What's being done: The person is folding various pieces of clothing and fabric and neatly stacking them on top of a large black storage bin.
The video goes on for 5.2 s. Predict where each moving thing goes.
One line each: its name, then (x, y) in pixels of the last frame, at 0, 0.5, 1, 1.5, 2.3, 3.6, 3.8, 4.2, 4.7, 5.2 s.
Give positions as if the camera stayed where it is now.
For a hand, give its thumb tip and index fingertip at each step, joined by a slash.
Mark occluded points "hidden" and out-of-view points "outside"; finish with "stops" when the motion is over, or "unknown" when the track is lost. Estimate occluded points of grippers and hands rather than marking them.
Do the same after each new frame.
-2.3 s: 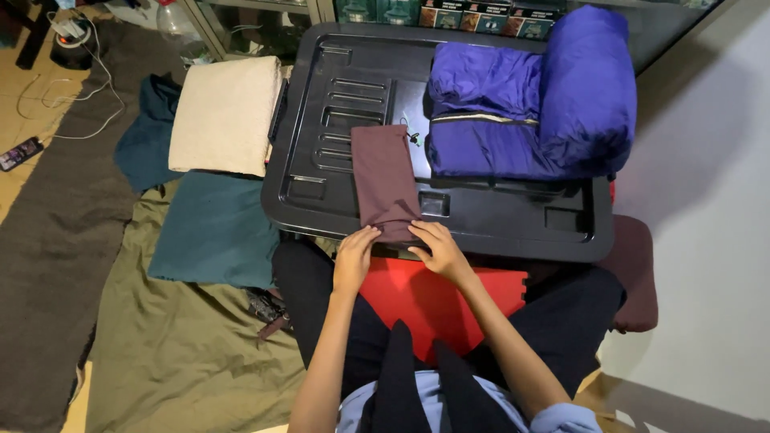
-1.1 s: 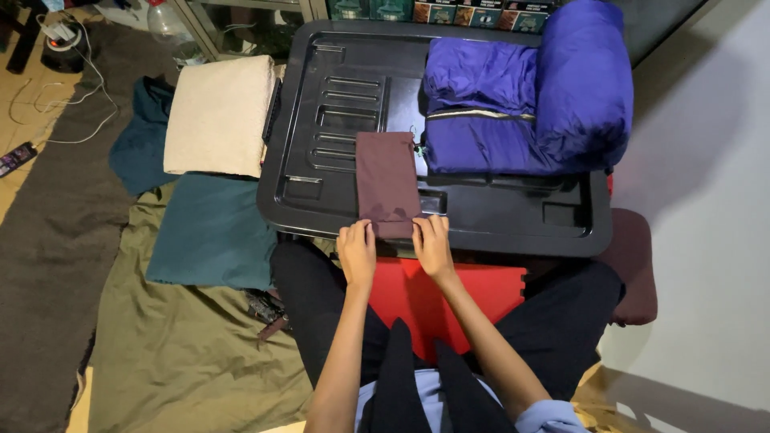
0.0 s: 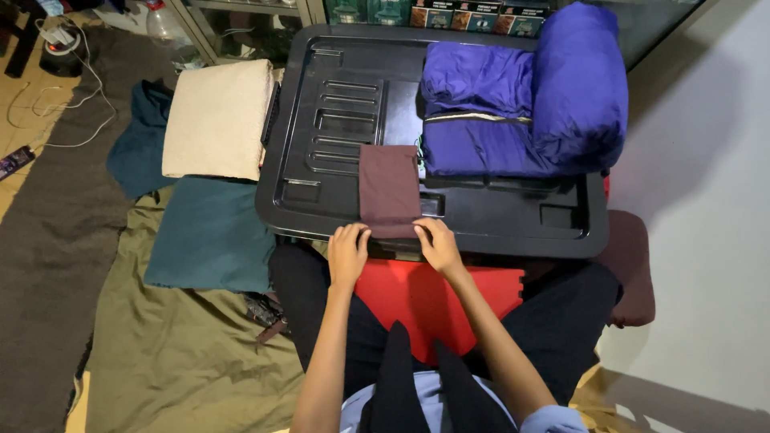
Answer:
maroon drawstring pouch: (390, 192) (389, 196) (389, 198) (433, 214) (438, 213) (443, 216) stops
left hand: (370, 232)/(368, 231) (371, 228)/(365, 231) (375, 243)/(384, 230) (422, 258)/(436, 245) (428, 244)/(426, 241) (427, 245)/(433, 239) (429, 256)/(437, 240) (423, 254)/(435, 240) (421, 244)/(424, 236) (423, 233)/(419, 230)
right hand: (416, 227)/(412, 223) (416, 228)/(414, 224) (414, 244)/(404, 231) (470, 259)/(463, 249) (469, 238)/(468, 237) (454, 248)/(456, 246) (458, 250)/(454, 243) (467, 258)/(455, 245) (465, 250)/(462, 240) (466, 233)/(468, 229)

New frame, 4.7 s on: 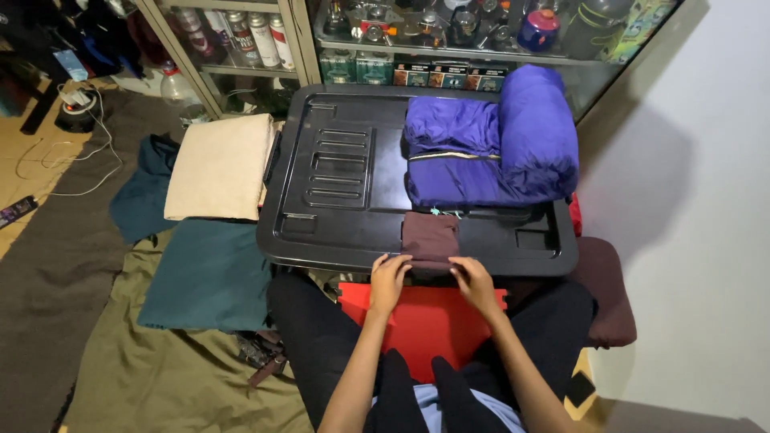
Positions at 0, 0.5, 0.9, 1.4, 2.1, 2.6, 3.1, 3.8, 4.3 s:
maroon drawstring pouch: (430, 241) (431, 241) (432, 241) (431, 243) (432, 247) (434, 253) stops
right hand: (451, 269)/(447, 260) (450, 254)/(452, 250) (452, 252)/(456, 253) (449, 278)/(443, 259) (454, 258)/(451, 255) (456, 263)/(453, 256) (447, 274)/(445, 263) (457, 262)/(452, 256) (455, 258)/(456, 254)

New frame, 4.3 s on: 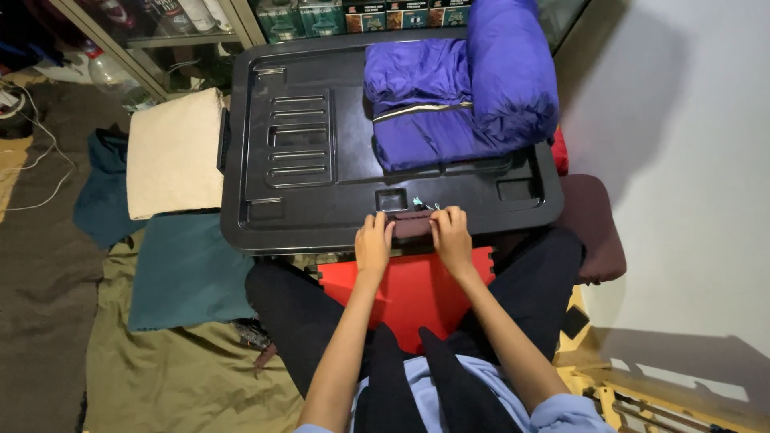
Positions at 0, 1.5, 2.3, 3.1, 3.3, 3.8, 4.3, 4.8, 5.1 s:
maroon drawstring pouch: (411, 224) (421, 220) (403, 246) (388, 226) (378, 221) (368, 225) (389, 232) (370, 214) (374, 215)
left hand: (394, 224)/(385, 221) (416, 232)/(407, 217) (405, 252)/(409, 239) (384, 230)/(389, 218) (375, 225)/(377, 217) (355, 228)/(367, 221) (381, 227)/(388, 238) (360, 218)/(371, 211) (369, 223)/(377, 214)
right hand: (433, 223)/(433, 219) (440, 193)/(437, 200) (461, 171)/(466, 174) (422, 210)/(409, 206) (421, 210)/(421, 227) (411, 220)/(416, 238) (402, 222)/(403, 227) (383, 214)/(392, 192) (382, 211)/(391, 200)

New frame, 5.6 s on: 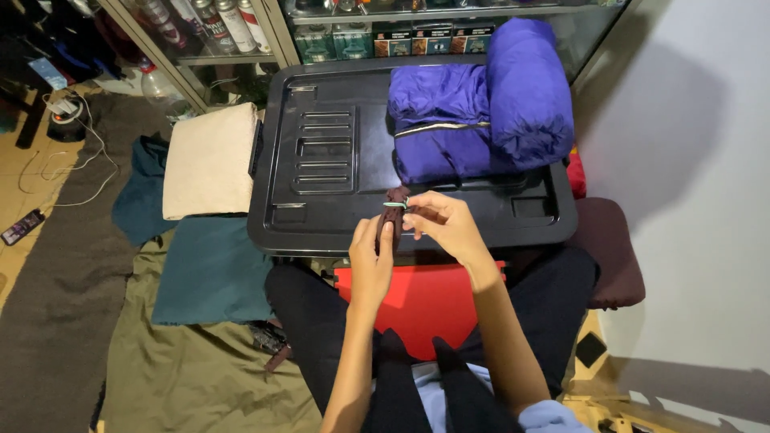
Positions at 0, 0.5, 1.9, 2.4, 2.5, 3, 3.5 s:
maroon drawstring pouch: (392, 218) (398, 217) (385, 222) (408, 226) (407, 224) (410, 240) (332, 247)
left hand: (386, 223)/(396, 219) (394, 224)/(404, 220) (370, 227)/(385, 219) (392, 229)/(396, 217) (394, 228)/(397, 215) (409, 241)/(408, 233) (319, 264)/(316, 256)
right hand: (410, 222)/(405, 207) (409, 211)/(422, 204) (466, 187)/(465, 182) (425, 209)/(426, 196) (424, 199)/(426, 187) (420, 205)/(418, 200) (387, 219)/(385, 219)

